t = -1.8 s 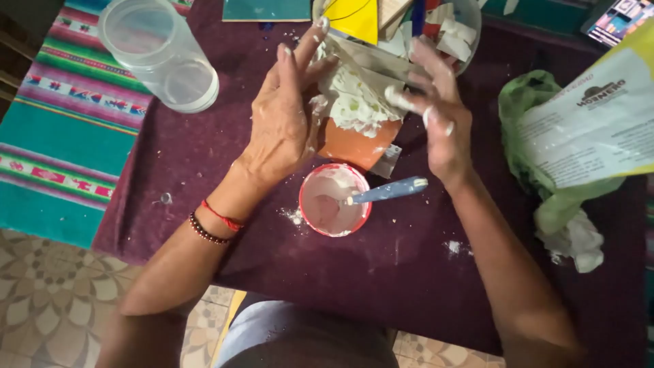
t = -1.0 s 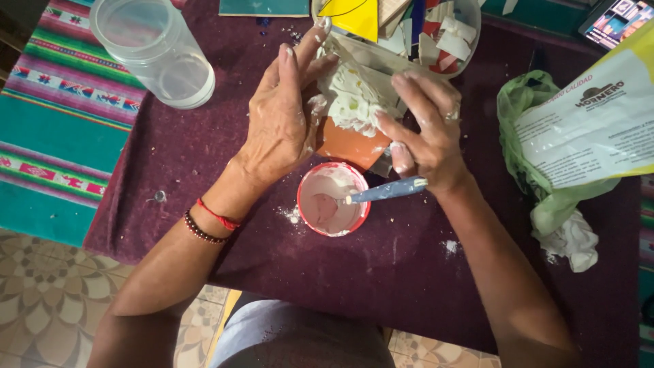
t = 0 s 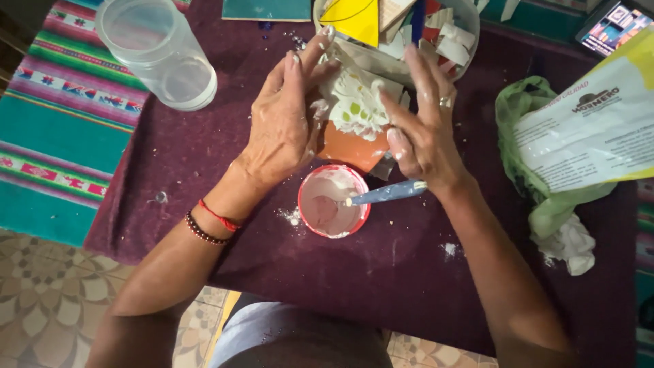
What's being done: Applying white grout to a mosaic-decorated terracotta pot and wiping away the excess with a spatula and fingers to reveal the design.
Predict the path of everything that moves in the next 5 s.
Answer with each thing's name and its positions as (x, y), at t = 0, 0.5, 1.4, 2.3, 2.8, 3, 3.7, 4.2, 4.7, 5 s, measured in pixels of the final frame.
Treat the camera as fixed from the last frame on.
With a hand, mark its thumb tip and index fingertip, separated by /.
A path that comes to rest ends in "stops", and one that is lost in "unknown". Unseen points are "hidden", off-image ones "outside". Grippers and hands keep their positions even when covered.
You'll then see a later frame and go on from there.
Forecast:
terracotta mosaic pot: (357, 114) (361, 116) (365, 115) (366, 116) (362, 116) (363, 113) (364, 110) (360, 104) (364, 86) (367, 88)
left hand: (312, 90)/(291, 54) (316, 96)/(296, 62) (313, 96)/(290, 61) (312, 96)/(291, 59) (330, 96)/(297, 46) (335, 93)/(284, 46) (331, 76)/(317, 41) (320, 88)/(305, 37) (321, 101)/(282, 66) (333, 110)/(297, 73)
right hand: (395, 129)/(373, 85) (405, 153)/(380, 109) (403, 169)/(395, 116) (407, 166)/(408, 105) (386, 178)/(429, 87) (362, 171)/(426, 74) (355, 167)/(403, 70) (360, 167)/(425, 65) (398, 138)/(487, 23) (406, 135)/(484, 25)

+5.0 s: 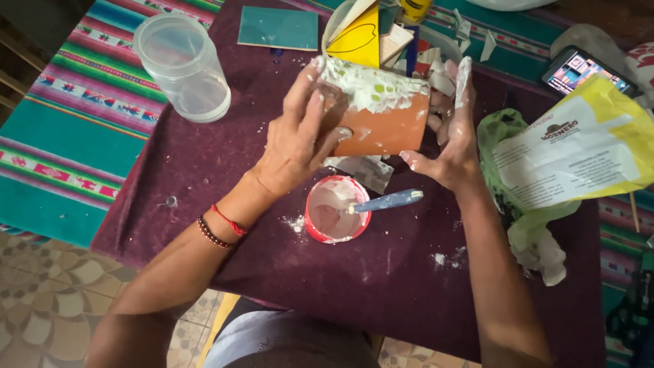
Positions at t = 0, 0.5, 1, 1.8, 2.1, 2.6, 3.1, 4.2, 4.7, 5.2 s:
terracotta mosaic pot: (373, 109) (375, 108) (374, 107) (375, 116) (364, 117) (365, 114) (369, 112) (354, 113) stops
blue-handled spoon: (379, 202) (379, 202) (379, 202) (379, 202) (379, 202) (379, 202) (379, 202) (373, 206) (360, 203) (365, 195)
left hand: (341, 127)/(318, 93) (373, 143)/(332, 57) (370, 154)/(306, 51) (369, 161)/(320, 66) (353, 152)/(309, 62) (351, 139)/(338, 80) (353, 146)/(331, 64) (332, 181)/(361, 138) (321, 177)/(340, 124) (326, 175)/(323, 114)
right hand: (405, 151)/(470, 65) (409, 143)/(455, 47) (414, 103)/(466, 65) (358, 128)/(424, 18) (350, 132)/(401, 15) (362, 119)/(359, 55) (365, 120)/(443, 42) (377, 218)/(364, 199) (377, 212)/(346, 200) (379, 177)/(354, 159)

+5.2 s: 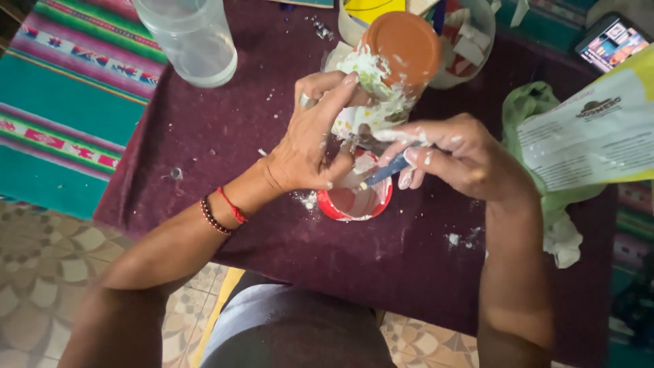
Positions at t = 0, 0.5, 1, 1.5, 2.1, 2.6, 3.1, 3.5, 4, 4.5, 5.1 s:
blue-handled spoon: (386, 171) (438, 122) (466, 81) (471, 80) (472, 75) (473, 72) (479, 128) (401, 162) (396, 167) stops
left hand: (348, 149)/(352, 79) (337, 117)/(325, 64) (345, 111)/(325, 63) (345, 116)/(328, 72) (348, 117)/(327, 64) (347, 116)/(329, 64) (343, 118)/(330, 63) (337, 117)/(332, 65) (352, 116)/(329, 58) (364, 135)/(332, 39) (360, 117)/(313, 36)
right hand: (409, 153)/(382, 132) (500, 86)/(493, 59) (554, 55)/(548, 28) (563, 48)/(549, 32) (572, 43)/(560, 25) (576, 45)/(558, 21) (578, 91)/(574, 50) (453, 151)/(437, 107) (406, 78)/(407, 76) (395, 90)/(388, 93) (391, 111)/(385, 91)

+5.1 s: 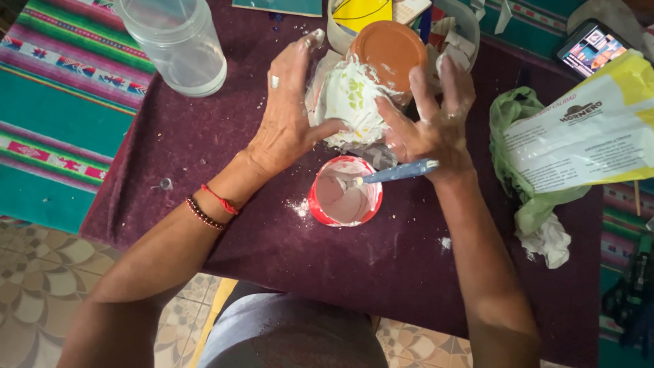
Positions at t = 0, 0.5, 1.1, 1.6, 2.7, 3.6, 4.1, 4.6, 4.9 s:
left hand: (351, 125)/(303, 47) (353, 133)/(317, 57) (339, 114)/(315, 49) (319, 91)/(309, 46) (335, 114)/(330, 75) (321, 114)/(325, 75) (325, 118)/(326, 79) (327, 116)/(326, 79) (336, 117)/(331, 79)
right hand: (382, 118)/(376, 99) (365, 159)/(373, 129) (370, 141)/(378, 122) (345, 144)/(358, 121) (359, 146)/(367, 114) (349, 122)/(357, 77) (369, 130)/(379, 101) (376, 148)/(381, 122) (379, 161)/(373, 140)

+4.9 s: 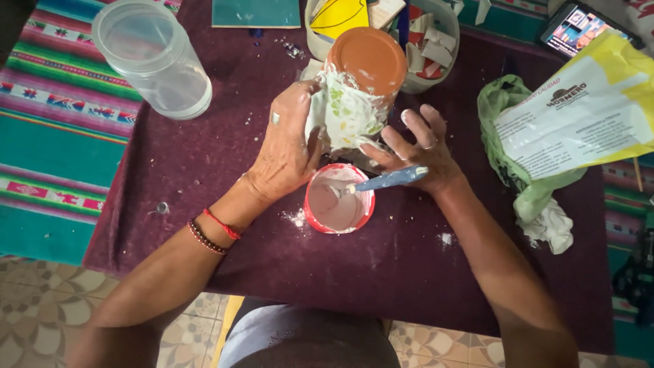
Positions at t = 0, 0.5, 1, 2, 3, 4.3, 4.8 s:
left hand: (320, 128)/(309, 93) (313, 127)/(308, 94) (315, 127)/(308, 93) (321, 135)/(298, 91) (319, 126)/(301, 86) (307, 124)/(294, 88) (305, 125)/(291, 87)
right hand: (371, 165)/(362, 145) (368, 154)/(360, 128) (370, 152)/(364, 119) (350, 131)/(344, 144) (326, 123)/(326, 96) (367, 151)/(371, 122) (360, 153)/(369, 118)

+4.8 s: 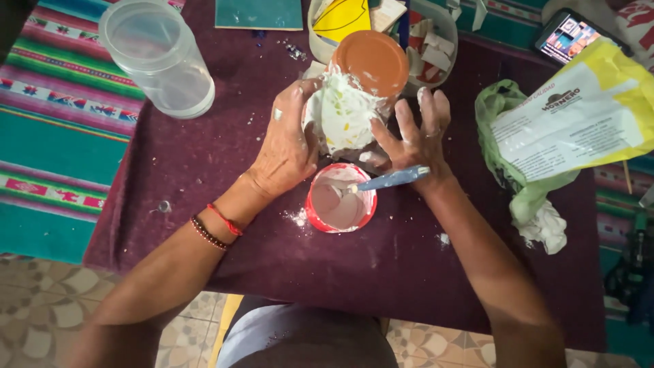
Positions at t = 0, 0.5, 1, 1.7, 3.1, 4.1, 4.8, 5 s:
left hand: (310, 125)/(299, 87) (311, 128)/(301, 89) (310, 126)/(301, 90) (306, 128)/(320, 89) (304, 123)/(299, 84) (312, 136)/(281, 56) (306, 144)/(298, 68) (297, 118)/(280, 66)
right hand: (362, 154)/(372, 119) (380, 160)/(381, 129) (366, 161)/(361, 142) (364, 150)/(363, 155) (353, 154)/(350, 149) (373, 136)/(370, 133) (382, 149)/(393, 129) (391, 118)/(382, 106)

